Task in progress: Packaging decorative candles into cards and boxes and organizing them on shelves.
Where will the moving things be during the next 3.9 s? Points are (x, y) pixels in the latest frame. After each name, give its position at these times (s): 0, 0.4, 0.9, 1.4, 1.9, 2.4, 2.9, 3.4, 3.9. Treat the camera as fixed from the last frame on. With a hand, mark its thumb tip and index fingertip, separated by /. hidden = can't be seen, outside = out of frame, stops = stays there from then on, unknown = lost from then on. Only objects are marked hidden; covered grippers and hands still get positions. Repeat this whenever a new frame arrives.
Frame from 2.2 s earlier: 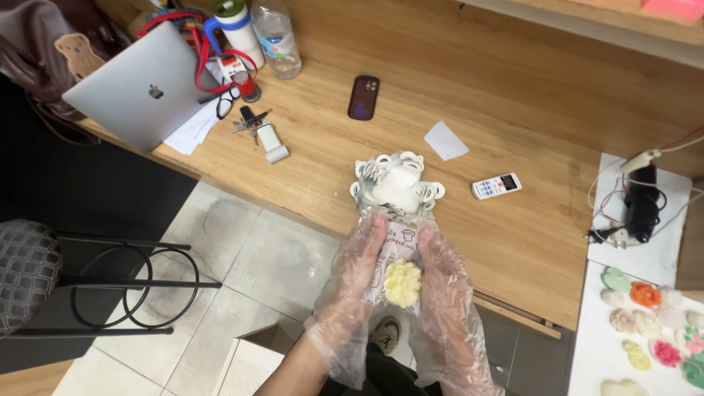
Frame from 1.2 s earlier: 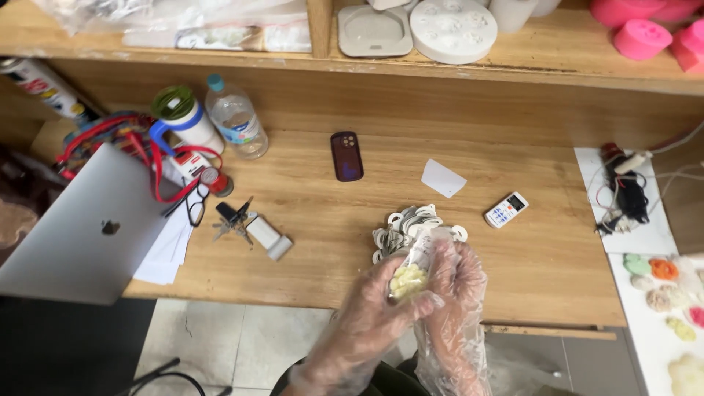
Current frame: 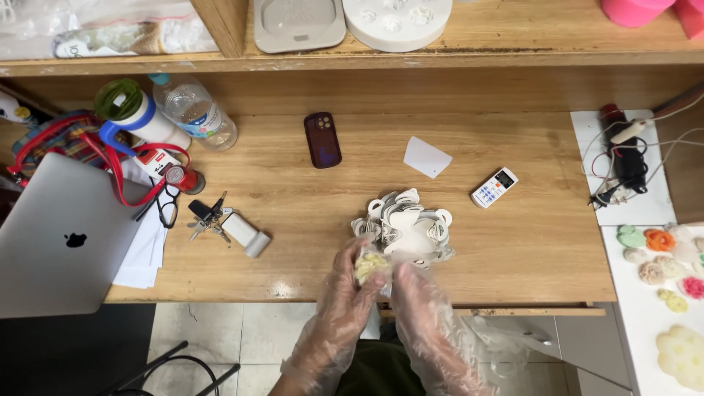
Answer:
yellow flower candle in clear wrapper: (371, 266) (428, 254) (417, 255) (417, 250) (418, 245) (419, 240) (425, 238) (437, 236) (521, 305)
green and white petal-fold gift box: (407, 234) (407, 234) (407, 234) (403, 237) (407, 237) (415, 242) (413, 245) (417, 212) (513, 286)
left hand: (384, 279)/(368, 237) (391, 267)/(380, 245) (387, 237)/(384, 229) (381, 240)/(376, 245) (395, 240)/(397, 226) (393, 245)/(396, 240) (408, 246)/(414, 244) (392, 256)/(416, 229) (464, 289)/(482, 295)
right hand: (391, 269)/(384, 272) (424, 259)/(416, 253) (420, 248)/(413, 251) (405, 247)/(402, 239) (421, 239)/(419, 235) (436, 248)/(438, 242) (417, 249)/(416, 224) (419, 258)/(425, 228) (527, 308)/(529, 290)

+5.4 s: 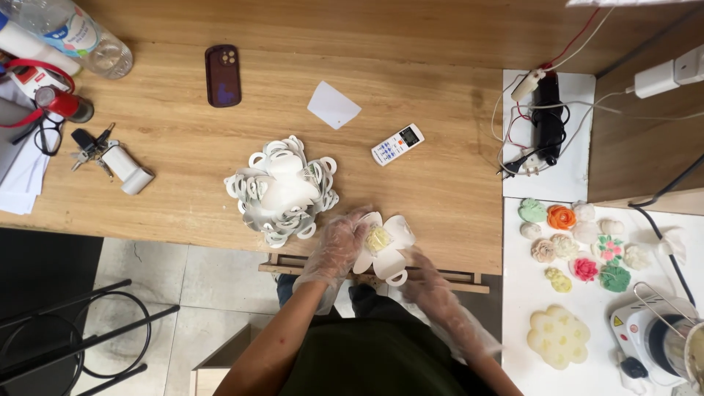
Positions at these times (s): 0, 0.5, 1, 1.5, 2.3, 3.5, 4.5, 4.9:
left hand: (369, 226)/(369, 207) (372, 246)/(381, 229) (377, 242)/(384, 230) (374, 247)/(384, 235) (366, 241)/(371, 240) (365, 244)/(368, 235) (374, 237)/(380, 234) (378, 230)/(379, 224)
right hand: (410, 284)/(418, 256) (388, 245)/(382, 245) (424, 246)/(423, 230) (396, 255)/(393, 230) (385, 247)/(384, 243) (389, 250)/(386, 250) (389, 241)/(393, 235) (390, 233)/(385, 219)

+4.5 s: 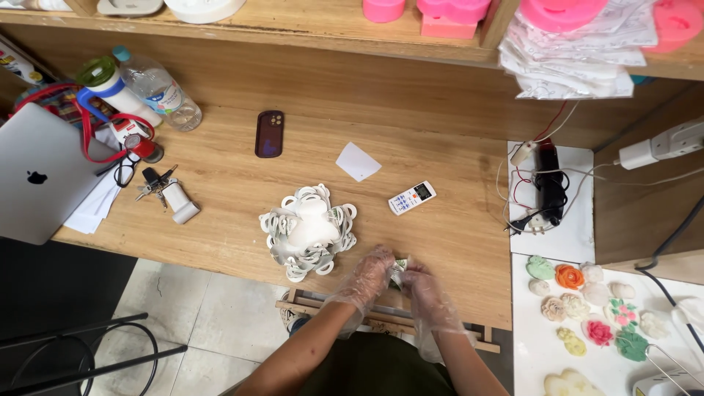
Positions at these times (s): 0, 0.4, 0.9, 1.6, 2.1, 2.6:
left hand: (386, 268)/(391, 265) (390, 261)/(391, 256) (398, 261)/(399, 257) outside outside outside
right hand: (400, 273)/(404, 268) (400, 264)/(397, 252) (439, 300)/(453, 288) outside unknown

